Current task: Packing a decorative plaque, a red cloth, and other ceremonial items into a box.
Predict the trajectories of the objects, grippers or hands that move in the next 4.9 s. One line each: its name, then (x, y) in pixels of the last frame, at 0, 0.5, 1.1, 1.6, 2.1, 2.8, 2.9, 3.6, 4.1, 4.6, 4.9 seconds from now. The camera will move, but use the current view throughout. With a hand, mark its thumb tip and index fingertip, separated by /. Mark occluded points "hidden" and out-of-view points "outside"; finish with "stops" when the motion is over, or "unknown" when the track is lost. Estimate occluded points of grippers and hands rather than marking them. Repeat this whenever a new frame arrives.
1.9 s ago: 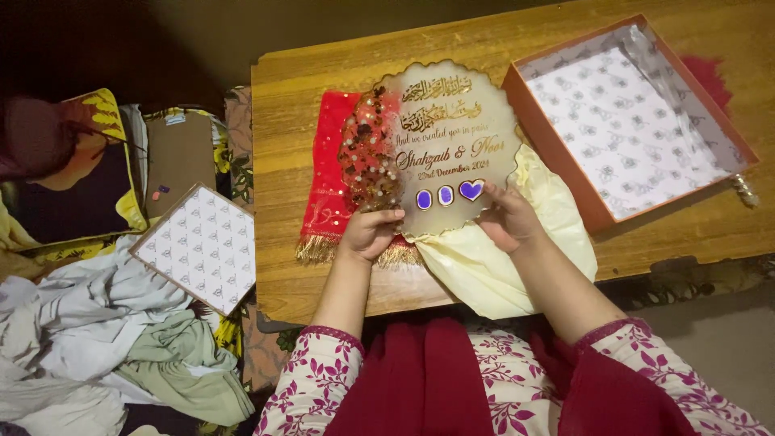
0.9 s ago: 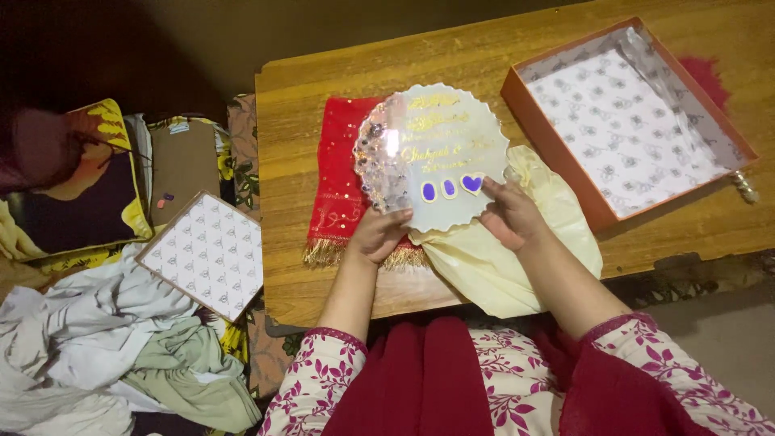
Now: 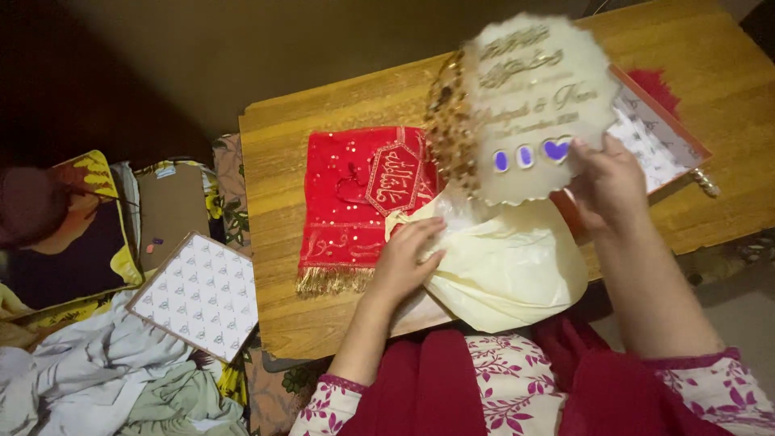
round scalloped resin plaque with gold lettering: (521, 111) (542, 91) (503, 99) (462, 167) (461, 144) (517, 122) (533, 123) (533, 204) (470, 184) (456, 160) (441, 154)
clear bubble wrap: (453, 211) (444, 208) (393, 190) (357, 210) (318, 208) (333, 111) (376, 112) (392, 157) (391, 126) (420, 128) (423, 144)
pale yellow plastic bag: (503, 264) (500, 258) (490, 252) stops
left hand: (445, 254)/(443, 226) (434, 231)/(424, 223) (357, 203)/(357, 204) (348, 203)/(349, 191) (270, 238)/(272, 195) (385, 214)/(403, 172) (394, 210)/(409, 181) (391, 136)/(380, 113) (418, 183)/(421, 138) (412, 197)/(360, 170) (433, 219)/(382, 175)
right hand: (573, 145)/(569, 122) (608, 120)/(601, 102) (581, 122)/(553, 103) (517, 179)/(500, 165) (521, 158)/(501, 146) (592, 125)/(570, 108) (604, 127)/(585, 109) (611, 141)/(601, 135) (530, 157)/(515, 156) (515, 162)/(506, 152) (496, 166)/(491, 158)

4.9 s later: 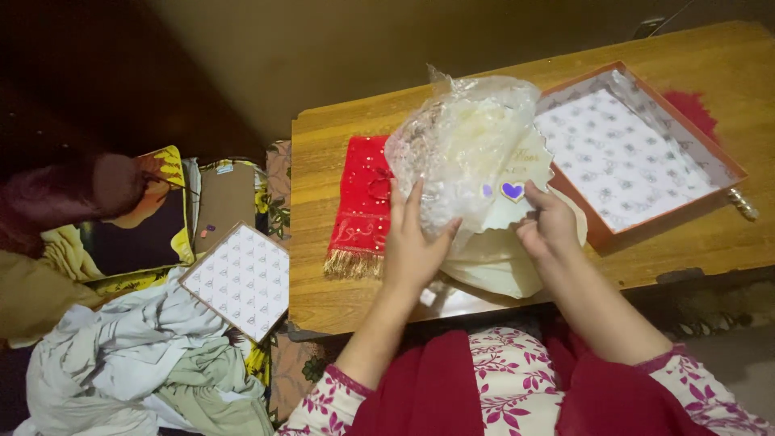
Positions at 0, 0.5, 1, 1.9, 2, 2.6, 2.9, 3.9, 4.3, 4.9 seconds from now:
round scalloped resin plaque with gold lettering: (475, 167) (463, 157) (441, 196) (418, 204) (420, 196) (408, 141) (426, 205) (423, 218) (422, 213) (405, 182)
clear bubble wrap: (458, 151) (458, 165) (439, 200) (409, 209) (412, 204) (403, 141) (420, 204) (420, 215) (419, 210) (402, 182)
left hand: (460, 222)/(416, 176) (394, 207)/(400, 193) (389, 231)/(407, 211) (362, 217)/(383, 206) (357, 205)/(375, 197) (382, 178)/(349, 138) (390, 227)/(339, 213) (393, 251)/(354, 229) (394, 247)/(347, 217) (355, 222)/(307, 222)
right hand: (529, 183)/(524, 175) (526, 178)/(510, 167) (541, 146)/(549, 119) (486, 235)/(466, 180) (476, 214)/(467, 170) (478, 146)/(471, 142) (487, 190)/(477, 186) (453, 177)/(469, 169) (448, 185)/(464, 171) (462, 167)/(462, 135)

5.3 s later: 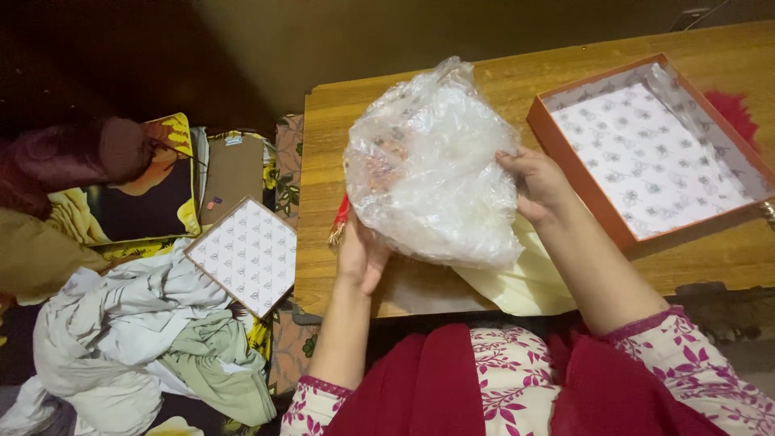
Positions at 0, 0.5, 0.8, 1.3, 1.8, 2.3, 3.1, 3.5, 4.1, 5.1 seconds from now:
round scalloped resin plaque with gold lettering: (430, 170) (446, 170) (447, 165) (455, 164) (476, 155) (551, 190) (534, 197) (475, 190) (478, 123) (455, 202)
clear bubble wrap: (431, 167) (449, 170) (447, 165) (437, 166) (432, 151) (389, 168) (387, 167) (381, 154) (379, 179) (410, 144)
left hand: (350, 204)/(366, 194) (350, 204)/(362, 193) (413, 211)/(371, 191) (354, 194)/(349, 191) (400, 215)/(365, 196) (321, 200)/(309, 194) (346, 186)/(320, 171) (349, 183)/(332, 156) (363, 182)/(342, 133) (350, 190)/(357, 137)
right hand: (499, 154)/(486, 147) (517, 158)/(505, 150) (506, 159)/(498, 151) (522, 154)/(509, 152) (543, 149)/(542, 130) (609, 159)/(595, 156) (587, 155)/(575, 150) (530, 161)/(520, 160) (567, 148)/(556, 122) (505, 180)/(489, 182)

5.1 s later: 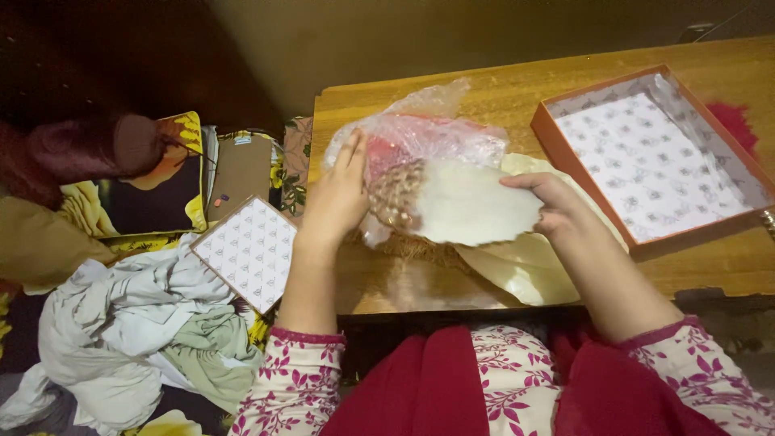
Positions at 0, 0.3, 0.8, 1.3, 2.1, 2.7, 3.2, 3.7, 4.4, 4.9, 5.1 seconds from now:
round scalloped resin plaque with gold lettering: (455, 202) (448, 165) (447, 138) (419, 157) (433, 199) (410, 171) (418, 194) (429, 181) (421, 183) (416, 185) (416, 189)
clear bubble wrap: (412, 143) (390, 142) (417, 114) (386, 141) (410, 154) (404, 131) (409, 169) (417, 163) (413, 172) stops
left hand: (351, 186)/(360, 135) (377, 190)/(384, 143) (396, 189)/(358, 176) (414, 200)/(405, 187) (378, 222)/(383, 200) (360, 205)/(371, 183) (395, 218)/(393, 196) (404, 205)/(411, 189) (399, 221)/(383, 206) (418, 222)/(414, 214) (418, 228)/(419, 226)
right hand: (505, 181)/(490, 183) (503, 162)/(493, 157) (488, 156)/(482, 146) (457, 175)/(451, 157) (541, 112)/(538, 100) (525, 150)/(523, 152) (465, 195)/(470, 183) (482, 203)/(457, 167) (460, 205)/(447, 178) (449, 210)/(439, 183) (448, 215)/(437, 187)

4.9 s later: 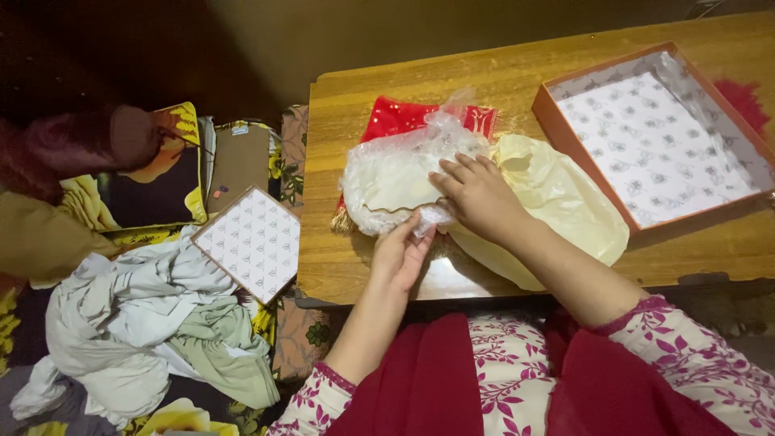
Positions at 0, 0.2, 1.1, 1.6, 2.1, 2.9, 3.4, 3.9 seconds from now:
round scalloped resin plaque with gold lettering: (412, 178) (412, 182) (409, 182) (405, 154) (500, 90) (633, 48) (517, 161) (469, 152)
clear bubble wrap: (406, 167) (406, 170) (406, 172) (405, 151) (506, 80) (652, 46) (518, 160) (470, 152)
pale yellow plastic bag: (547, 208) (547, 208) (547, 208) (547, 208) (520, 238) (472, 11) (380, 105) (404, 94)
left hand: (415, 216)/(411, 208) (416, 221)/(416, 219) (410, 213)/(411, 218) (434, 199)/(422, 181) (444, 214)/(411, 195) (427, 105)/(444, 81) (369, 151)/(377, 132) (374, 175)/(408, 138)
right hand: (446, 203)/(435, 175) (446, 209)/(434, 180) (437, 200)/(425, 173) (446, 194)/(428, 161) (554, 115)/(540, 107) (683, 107)/(683, 86) (586, 159)/(569, 155) (527, 150)/(506, 147)

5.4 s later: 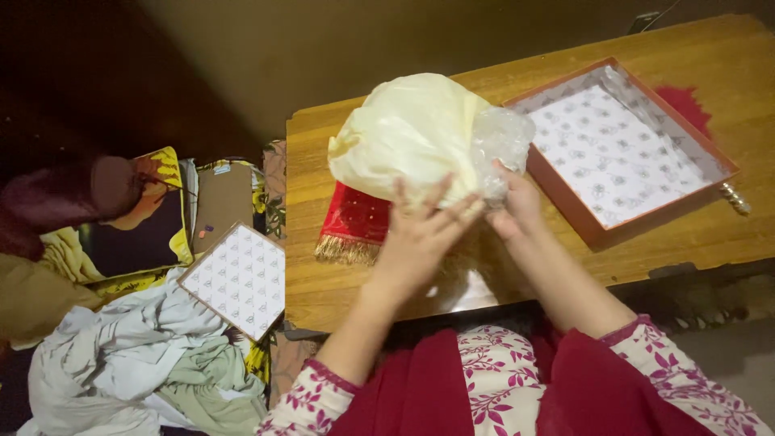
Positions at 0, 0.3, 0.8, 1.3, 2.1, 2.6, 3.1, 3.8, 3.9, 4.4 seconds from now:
round scalloped resin plaque with gold lettering: (446, 143) (453, 141) (430, 154) (412, 165) (420, 232) (435, 229) hidden hidden hidden hidden
clear bubble wrap: (499, 145) (520, 140) (488, 152) (437, 154) (396, 248) (405, 246) (415, 225) (442, 215) (442, 215) (416, 196)
pale yellow plastic bag: (414, 136) (442, 138) (419, 148) (397, 153) (435, 208) (457, 214) (457, 179) (443, 162) (444, 160) (442, 156)
left hand: (450, 230)/(482, 200) (455, 256)/(459, 241) (422, 201)/(426, 195) (364, 203)/(384, 181) (435, 238)/(464, 241) (412, 247)/(418, 246) (442, 237)/(444, 233) (415, 248)/(409, 229) (398, 233)/(382, 226) (384, 194)/(380, 189)
right hand: (496, 162)/(481, 152) (490, 166)/(465, 161) (437, 199)/(429, 191) (482, 150)/(492, 134) (420, 214)/(400, 194) (406, 166)/(409, 175) (403, 195)/(397, 177) (465, 256)/(458, 235) (473, 248)/(463, 229) (441, 211)/(431, 195)

